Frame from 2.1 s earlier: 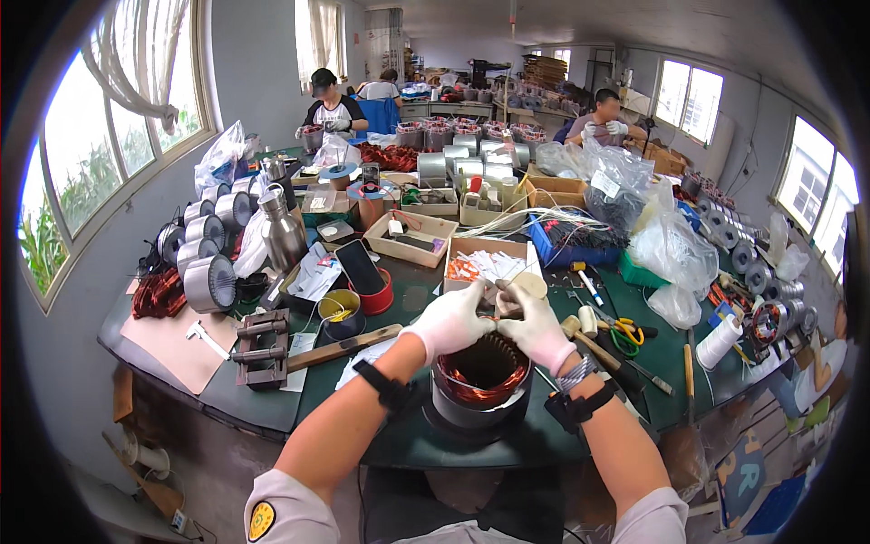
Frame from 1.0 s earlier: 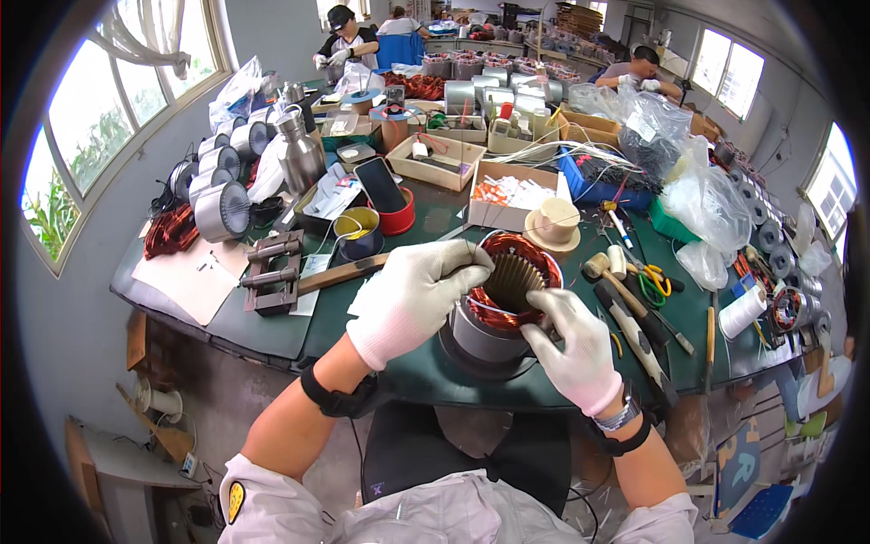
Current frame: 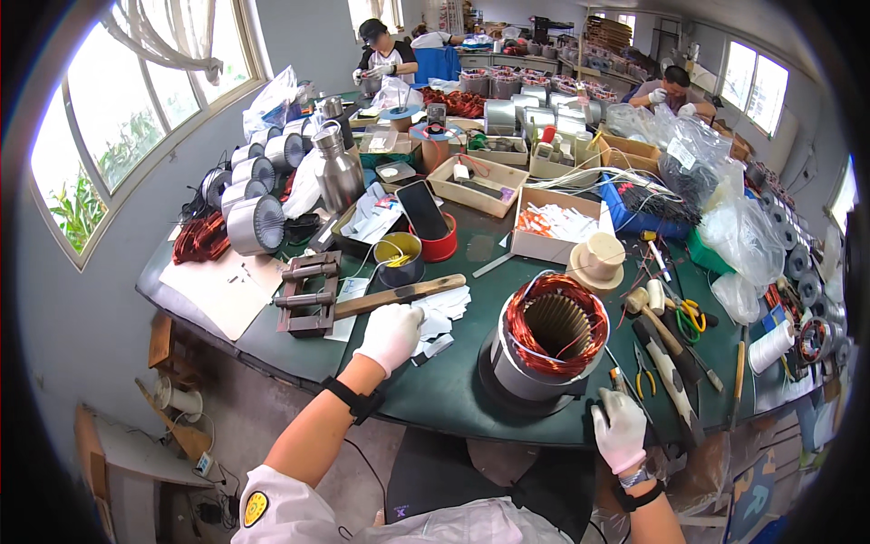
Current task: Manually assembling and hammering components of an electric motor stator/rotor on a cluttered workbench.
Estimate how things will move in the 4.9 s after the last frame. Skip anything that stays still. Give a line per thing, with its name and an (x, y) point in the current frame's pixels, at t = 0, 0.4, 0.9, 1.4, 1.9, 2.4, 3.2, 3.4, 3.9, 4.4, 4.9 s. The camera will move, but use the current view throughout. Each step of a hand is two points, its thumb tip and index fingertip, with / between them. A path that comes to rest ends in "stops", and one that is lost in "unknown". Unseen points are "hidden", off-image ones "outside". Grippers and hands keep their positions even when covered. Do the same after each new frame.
motor stator with copper windings: (546, 340) (546, 340) (546, 340) (546, 340) (556, 333) (557, 334) (559, 335) (557, 336) (561, 331) (529, 334) (520, 336)
white insulation paper piece: hidden (398, 305) (519, 397) (512, 399) (566, 423) (549, 388) (521, 335) hidden hidden hidden hidden
left hand: (419, 327)/(414, 322) (393, 303)/(389, 303) (486, 390)/(497, 381) (501, 399)/(502, 393) (545, 419)/(550, 408) (518, 362)/(518, 353) (514, 329)/(503, 338) (512, 331)/(499, 341) (518, 313)/(512, 316) (515, 278)/(508, 279) (519, 275)/(512, 275)
right hand: (597, 408)/(603, 393) (596, 411)/(599, 399) (544, 416)/(539, 399) (540, 437)/(535, 426) (614, 337)/(617, 323) (618, 322)/(613, 315) (628, 318)/(623, 314) (627, 320)/(622, 315) (604, 329)/(604, 331) (557, 294)/(557, 275) (556, 294)/(553, 279)

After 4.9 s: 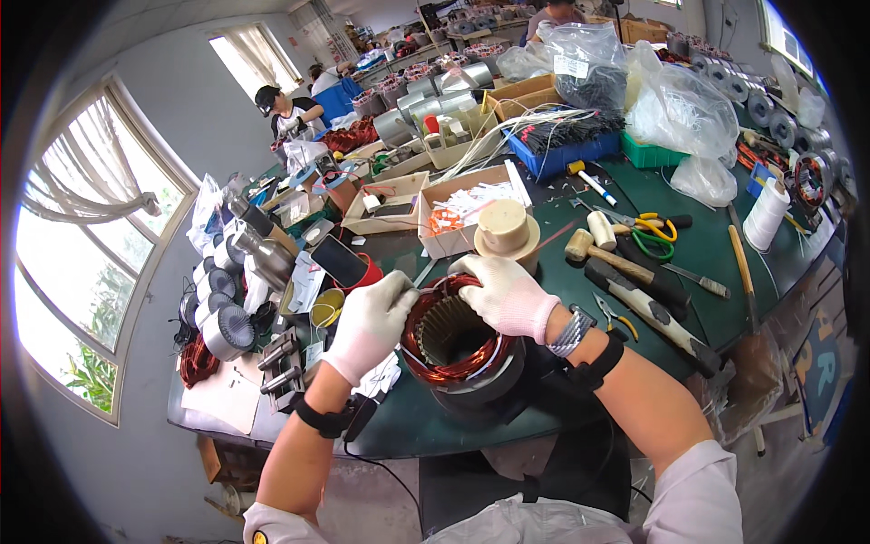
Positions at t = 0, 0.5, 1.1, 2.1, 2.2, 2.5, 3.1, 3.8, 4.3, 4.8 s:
motor stator with copper windings: (459, 340) (460, 341) (459, 340) (450, 344) (447, 342) (438, 343) (443, 342) (454, 345) stops
left hand: (409, 292)/(406, 295) (407, 295)/(401, 295) (404, 295)/(401, 294) (400, 293)/(397, 302) (396, 294)/(395, 302) (391, 294)/(392, 302) (405, 288)/(395, 304) (418, 282)/(405, 283) (411, 293)/(400, 299) (416, 296)/(399, 300)

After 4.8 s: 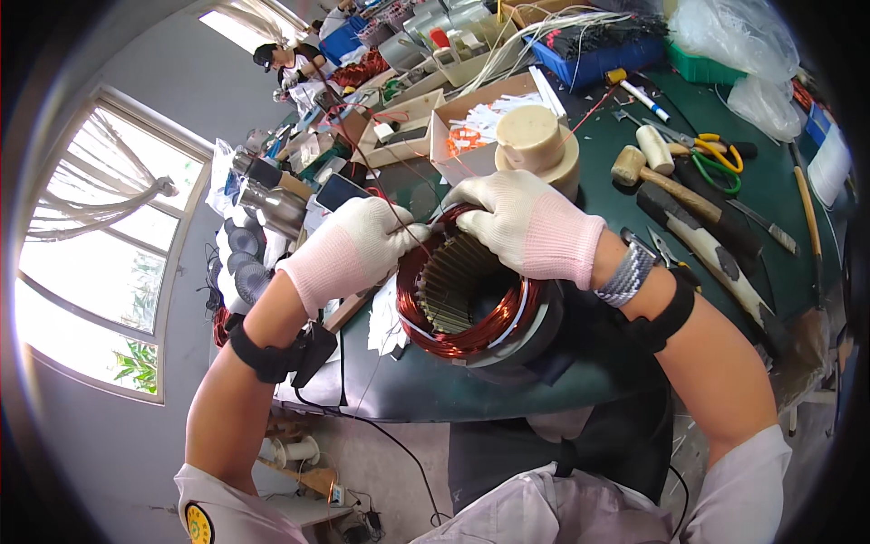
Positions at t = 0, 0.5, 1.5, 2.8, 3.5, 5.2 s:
left hand: (422, 235)/(405, 242) (417, 231)/(425, 214) (407, 245)/(421, 232) (421, 235)/(432, 224) (418, 239)/(430, 225) (417, 240)/(422, 224)

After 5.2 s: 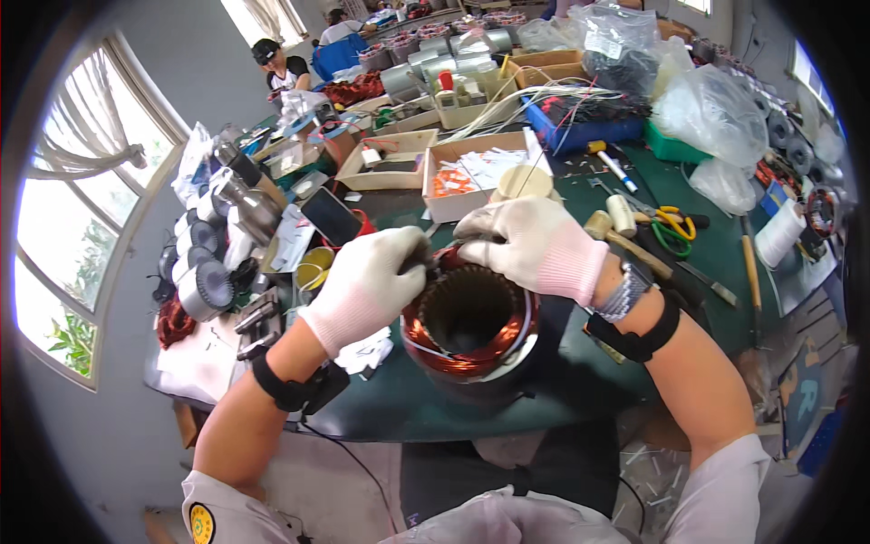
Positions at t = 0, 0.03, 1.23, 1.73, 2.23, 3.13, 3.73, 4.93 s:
flat gray metal blade tool: hidden hidden (757, 230) (757, 230) (748, 231) (774, 226) (721, 209) (460, 103)
left hand: (423, 266)/(426, 253) (419, 266)/(423, 253) (417, 260)/(421, 257) (429, 248)/(435, 249) (427, 252)/(433, 252) (441, 241)/(447, 238) (437, 248)/(440, 241) (447, 241)/(450, 240)
right hand: (467, 250)/(473, 244) (474, 250)/(478, 242) (727, 307)/(731, 292) (747, 273)/(746, 272) (752, 244)/(749, 240) (828, 201)/(821, 196) (671, 241)/(660, 247) (448, 159)/(452, 167)

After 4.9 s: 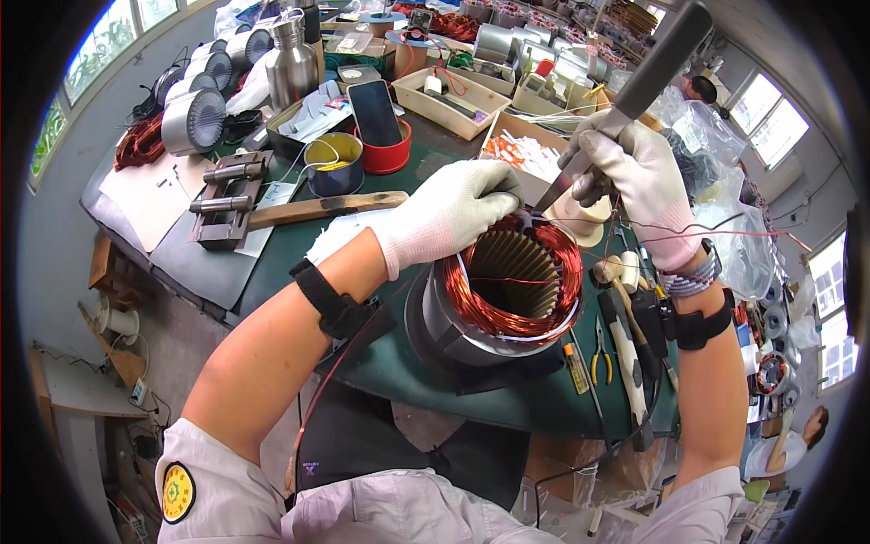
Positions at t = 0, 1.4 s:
flat gray metal blade tool: (628, 106) (644, 156)
right hand: (580, 136)/(568, 144) (627, 182)/(615, 170)

